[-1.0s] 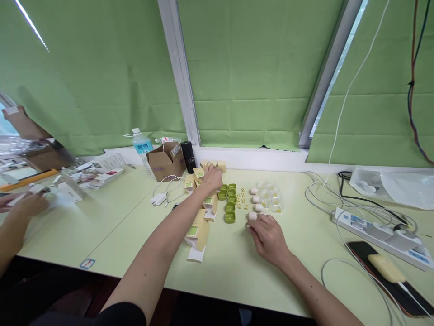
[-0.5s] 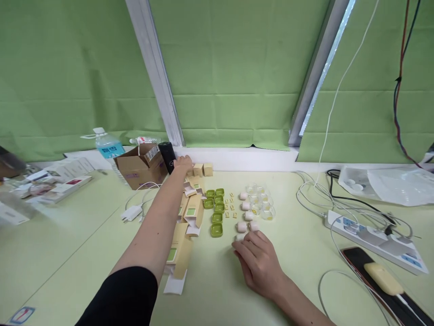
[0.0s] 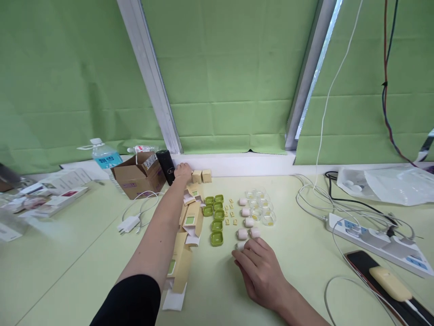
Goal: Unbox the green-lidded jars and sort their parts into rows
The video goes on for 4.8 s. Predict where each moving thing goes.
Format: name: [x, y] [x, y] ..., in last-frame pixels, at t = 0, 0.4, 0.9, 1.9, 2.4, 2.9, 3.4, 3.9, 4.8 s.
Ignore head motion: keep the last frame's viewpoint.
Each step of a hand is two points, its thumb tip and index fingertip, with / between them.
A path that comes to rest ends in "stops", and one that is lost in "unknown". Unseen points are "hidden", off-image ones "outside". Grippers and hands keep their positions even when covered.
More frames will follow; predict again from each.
small tan carton with green label: [186, 177] [215, 192] [245, 239] [230, 242] [232, 240] [231, 242] [219, 239] [216, 230] [235, 223]
green square lid: hidden hidden hidden hidden hidden [232, 240] [229, 235] [252, 276] [245, 286]
clear plastic jar: hidden hidden hidden hidden hidden hidden [222, 241] [249, 283] [243, 294]
left hand: [191, 176]/[188, 167] [208, 191]/[209, 174] [234, 239]/[236, 215] [232, 243]/[232, 222] [234, 245]/[236, 236] [229, 243]/[232, 224] [219, 236]/[223, 219] [223, 234]/[213, 217] [237, 234]/[220, 207]
right hand: [244, 260]/[233, 258] [249, 244]/[245, 230] [235, 246]/[240, 221] [254, 227]/[252, 212] [257, 234]/[244, 234] [241, 237]/[246, 244] [238, 228]/[239, 235] [257, 261]/[260, 269] [243, 226]/[242, 212]

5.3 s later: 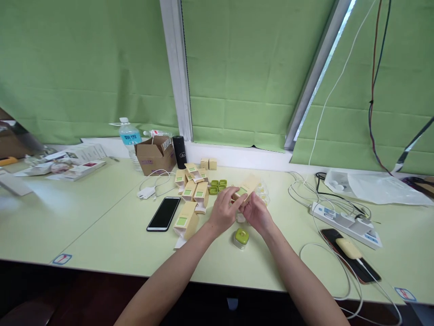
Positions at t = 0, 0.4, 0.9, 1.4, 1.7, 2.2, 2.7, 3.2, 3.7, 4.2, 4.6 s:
small tan carton with green label: [248, 187] [249, 191] [244, 191] [239, 193] [245, 192] [248, 192] [246, 191] [246, 197] [246, 204] [243, 205] [206, 178]
left hand: [235, 204]/[247, 194] [235, 203]/[233, 190] [238, 203]/[232, 189] [239, 205]/[231, 193] [238, 209]/[235, 196] [231, 206]/[242, 200] [229, 203]/[238, 201] [231, 202]/[235, 202] [238, 200]/[232, 210] [235, 198]/[232, 202] [202, 180]/[199, 185]
right hand: [253, 192]/[244, 192] [252, 193]/[244, 190] [247, 194]/[244, 192] [241, 198]/[243, 192] [251, 192]/[245, 193] [252, 191]/[243, 190] [249, 192]/[242, 191] [248, 193]/[245, 192] [242, 199]/[241, 199] [242, 198]/[241, 199] [249, 193]/[245, 193]

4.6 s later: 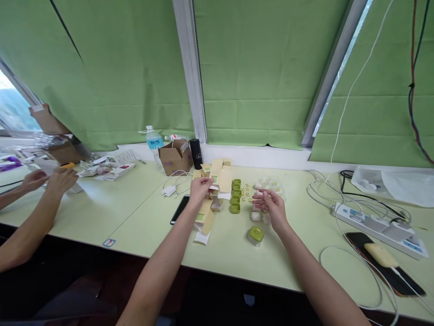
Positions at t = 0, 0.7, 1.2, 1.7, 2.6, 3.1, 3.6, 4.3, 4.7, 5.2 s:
small tan carton with green label: [220, 177] [211, 182] stops
green square lid: [256, 234] [256, 234] [254, 233] [253, 225] [311, 197] [284, 193] [250, 197] [247, 197] [247, 193] [244, 196]
clear plastic jar: [254, 240] [254, 240] [250, 234] [248, 226] [279, 208] [279, 211] hidden hidden hidden hidden
white cylindrical insert: hidden hidden hidden hidden [304, 196] [279, 193] [248, 197] stops
left hand: [216, 179]/[214, 184] [199, 182]/[197, 176] [253, 244]/[255, 229] [256, 237]/[251, 227] [284, 214]/[277, 204] [266, 201]/[266, 188] [253, 203]/[252, 190] [248, 201]/[245, 192] [250, 202]/[249, 188] [245, 198]/[248, 190]
right hand: [262, 191]/[259, 191] [260, 194]/[259, 195] [258, 230]/[258, 231] [261, 223]/[258, 226] [316, 192]/[317, 197] [286, 188]/[286, 193] [254, 194]/[250, 195] [249, 198]/[249, 192] [253, 200]/[250, 191] [251, 202]/[245, 191]

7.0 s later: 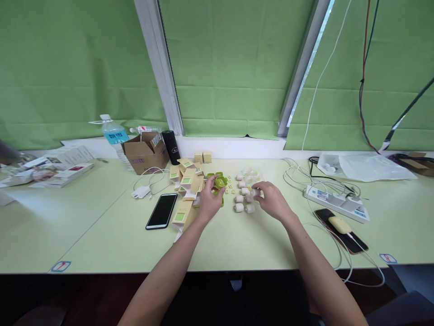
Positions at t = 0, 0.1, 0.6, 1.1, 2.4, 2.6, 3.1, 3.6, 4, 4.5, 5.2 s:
green square lid: [220, 182] [221, 182] [223, 184] [229, 186] [233, 193] [234, 193] [234, 191] [216, 180] [216, 181] [218, 181] [213, 188]
white cylindrical insert: [255, 192] [260, 199] [260, 209] [253, 208] stops
tiny yellow piece: hidden hidden hidden hidden hidden hidden [239, 187] [238, 188] [228, 196] stops
left hand: [224, 188]/[220, 177] [225, 188]/[221, 177] [227, 189]/[223, 178] [232, 192]/[228, 180] [237, 201]/[238, 188] [237, 201]/[238, 188] [234, 198]/[235, 186] [221, 187]/[214, 177] [220, 186]/[214, 176] [220, 187]/[216, 176] [206, 193]/[210, 186]
right hand: [257, 196]/[251, 190] [263, 202]/[256, 197] [264, 211]/[255, 206] [267, 189]/[264, 189] [240, 192]/[235, 193] [241, 193]/[236, 199] [243, 190]/[239, 192] [242, 189]/[239, 191] [231, 195]/[230, 197] [251, 187]/[249, 190] [259, 198]/[256, 201]

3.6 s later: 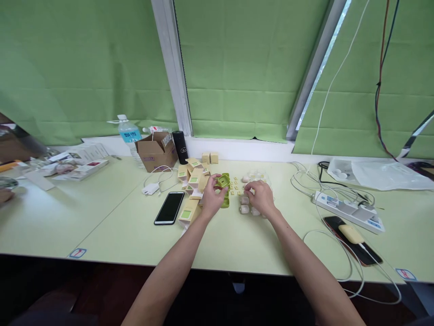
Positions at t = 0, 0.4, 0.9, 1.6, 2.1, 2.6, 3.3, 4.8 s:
green square lid: [222, 181] [223, 181] [224, 182] [219, 188] [216, 192] stops
tiny yellow piece: [244, 190] [234, 198] stops
left hand: [227, 187]/[221, 177] [226, 187]/[221, 177] [226, 187]/[223, 176] [211, 194]/[216, 187] [210, 194]/[212, 194] [210, 190]/[214, 188] [199, 161]/[198, 155] [208, 160]/[208, 154]
right hand: [248, 191]/[245, 193] [237, 197]/[235, 199] [257, 190]/[254, 193] [265, 201]/[261, 204] [263, 202]/[259, 205] [263, 202]/[259, 205] [247, 223]/[249, 231] [239, 238]/[245, 247]

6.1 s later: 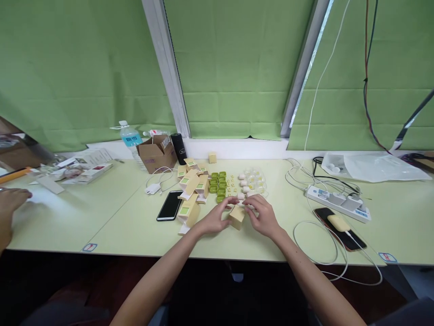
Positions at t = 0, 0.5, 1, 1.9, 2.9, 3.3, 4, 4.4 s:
small tan carton with green label: [236, 216] [234, 210] [232, 188] [232, 188] [231, 186] [230, 186] [224, 187] [218, 180]
green-lidded jar: hidden hidden hidden hidden hidden [229, 187] [232, 183] [245, 187]
left hand: [232, 222]/[239, 199] [235, 218]/[229, 200] [228, 196]/[233, 185] [229, 195]/[230, 183] [230, 194]/[227, 179] [228, 193]/[227, 179] [225, 192]/[224, 178] [220, 186]/[213, 173]
right hand: [247, 208]/[242, 206] [237, 209]/[235, 199] [233, 194]/[232, 178] [242, 194]/[243, 179] [244, 191]/[234, 187] [240, 190]/[236, 195] [237, 181]/[238, 185] [248, 184]/[252, 188]

